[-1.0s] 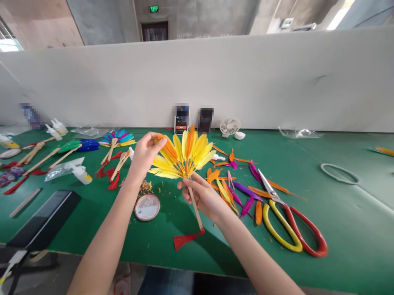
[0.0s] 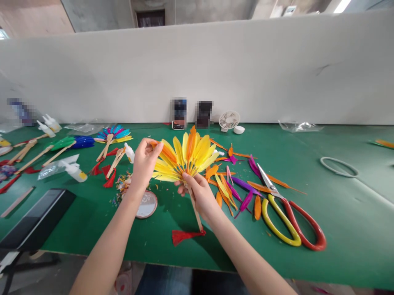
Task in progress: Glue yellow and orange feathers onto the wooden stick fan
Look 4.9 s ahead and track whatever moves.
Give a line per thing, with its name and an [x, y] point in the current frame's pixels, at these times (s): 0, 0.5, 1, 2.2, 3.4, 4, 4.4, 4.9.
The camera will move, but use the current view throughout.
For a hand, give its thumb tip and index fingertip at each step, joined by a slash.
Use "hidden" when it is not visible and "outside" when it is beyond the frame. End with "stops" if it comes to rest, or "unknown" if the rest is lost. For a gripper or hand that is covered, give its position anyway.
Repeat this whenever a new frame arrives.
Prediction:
yellow feather fan with wooden handle and red tassel: [186, 168] [186, 168] [186, 168] [186, 169] [166, 160] [171, 153] [165, 146] [167, 146]
left hand: [165, 143]/[158, 146] [169, 145]/[162, 146] [169, 146]/[162, 147] [170, 145]/[162, 146] [175, 172]/[174, 175] [175, 166]/[178, 164] [170, 158]/[170, 155] [174, 157]/[173, 154]
right hand: [182, 172]/[182, 177] [182, 171]/[182, 178] [182, 171]/[182, 177] [182, 183]/[181, 181] [172, 179]/[177, 172] [174, 179]/[169, 177] [168, 187]/[169, 186] [168, 188]/[168, 188]

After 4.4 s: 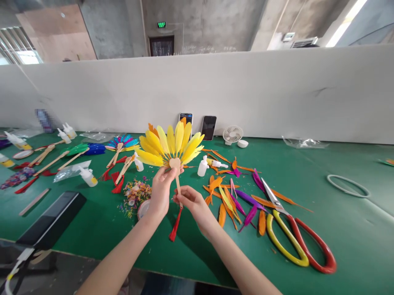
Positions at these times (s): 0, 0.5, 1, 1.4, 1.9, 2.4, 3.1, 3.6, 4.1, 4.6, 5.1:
yellow feather fan with wooden handle and red tassel: [174, 156] [176, 156] [177, 156] [178, 154] [174, 153] [186, 161] [185, 161] [185, 162] [178, 177] [178, 187] [179, 194]
left hand: [178, 167]/[178, 164] [182, 167]/[181, 164] [183, 166]/[180, 164] [187, 173]/[189, 172] [182, 172]/[185, 172] [193, 180]/[196, 183] [195, 181]/[198, 181] [194, 185]/[198, 188] [187, 196]/[181, 202] [181, 206]/[187, 206] [184, 212]/[189, 217]
right hand: [175, 194]/[175, 194] [175, 195]/[175, 195] [175, 195]/[176, 195] [177, 192]/[177, 193] [188, 183]/[186, 181] [201, 165]/[201, 170] [189, 171]/[188, 176] [188, 176]/[184, 179] [176, 218]/[177, 207] [180, 231]/[174, 226] [228, 186]/[217, 178]

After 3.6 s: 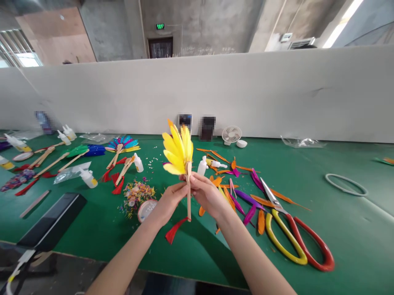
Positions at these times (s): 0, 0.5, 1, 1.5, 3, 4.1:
yellow feather fan with wooden handle and red tassel: [184, 162] [177, 177] [177, 187] [179, 194] [179, 197] [179, 197]
left hand: [193, 185]/[198, 188] [187, 197]/[181, 202] [181, 206]/[187, 206] [183, 213]/[189, 217] [178, 171]/[173, 179] [174, 168]/[170, 177]
right hand: [187, 177]/[183, 179] [175, 218]/[176, 207] [180, 230]/[174, 226] [227, 186]/[216, 178] [182, 193]/[185, 199] [186, 190]/[190, 197]

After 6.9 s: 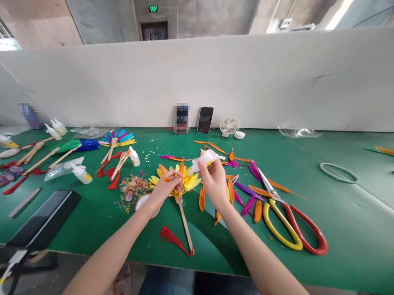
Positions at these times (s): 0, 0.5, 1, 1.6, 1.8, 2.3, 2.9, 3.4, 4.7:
orange feather: [173, 176] [175, 173] [176, 178] [176, 182] [177, 182] [178, 180] [178, 180] [178, 181] [184, 202]
small white glue bottle: [204, 161] [209, 160] [202, 161] [200, 164] [201, 163] [201, 163] [202, 163] [202, 165] [206, 173]
left hand: [184, 178]/[183, 179] [183, 178]/[184, 176] [186, 181]/[186, 177] [185, 184]/[188, 184] [184, 183]/[188, 183] [187, 181]/[187, 182] [186, 182]/[186, 186] [187, 183]/[186, 186] [185, 198]/[185, 203]
right hand: [198, 160]/[199, 161] [208, 155]/[208, 159] [201, 158]/[200, 159] [198, 161]/[199, 164] [197, 160]/[199, 164] [198, 159]/[199, 157] [200, 159]/[200, 159] [200, 159]/[201, 159] [204, 164]/[201, 163]

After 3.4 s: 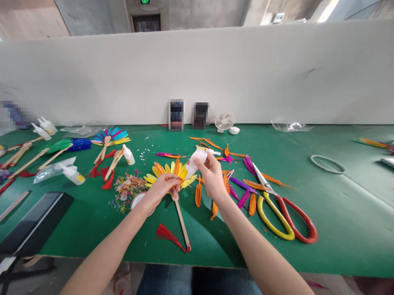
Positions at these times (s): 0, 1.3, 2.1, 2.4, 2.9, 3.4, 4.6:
orange feather: [172, 179] [179, 200] [182, 199] [182, 199] [182, 199] [181, 198] [175, 193]
small white glue bottle: [196, 161] [200, 170] [193, 175] [192, 178] [191, 177] [192, 179] [197, 174]
left hand: [182, 181]/[181, 183] [180, 196]/[180, 201] [199, 182]/[197, 168] [198, 182]/[195, 176] [198, 180]/[192, 179] [183, 188]/[184, 185] [181, 192]/[173, 198]
right hand: [194, 156]/[196, 156] [199, 161]/[195, 160] [190, 180]/[189, 174] [188, 181]/[190, 178] [188, 179]/[188, 179] [189, 176]/[188, 175] [196, 173]/[196, 168]

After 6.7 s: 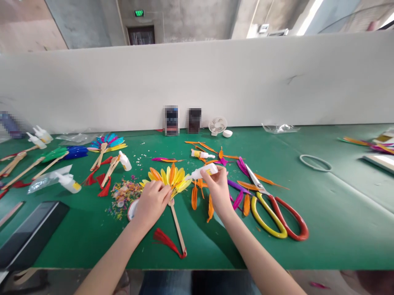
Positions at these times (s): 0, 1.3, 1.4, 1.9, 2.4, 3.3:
orange feather: [163, 189] [153, 181] [150, 175] [152, 166] [155, 165] [163, 177]
small white glue bottle: [204, 172] [215, 151] [216, 151] [203, 156] [196, 161] [195, 163]
left hand: [170, 189]/[168, 195] [158, 183]/[158, 188] [153, 177]/[153, 181] [150, 167]/[150, 170] [157, 166]/[158, 163] [166, 176]/[165, 164]
right hand: [202, 169]/[211, 170] [224, 146]/[218, 151] [223, 146]/[218, 150] [201, 155]/[201, 152] [189, 166]/[200, 161] [174, 177]/[169, 172]

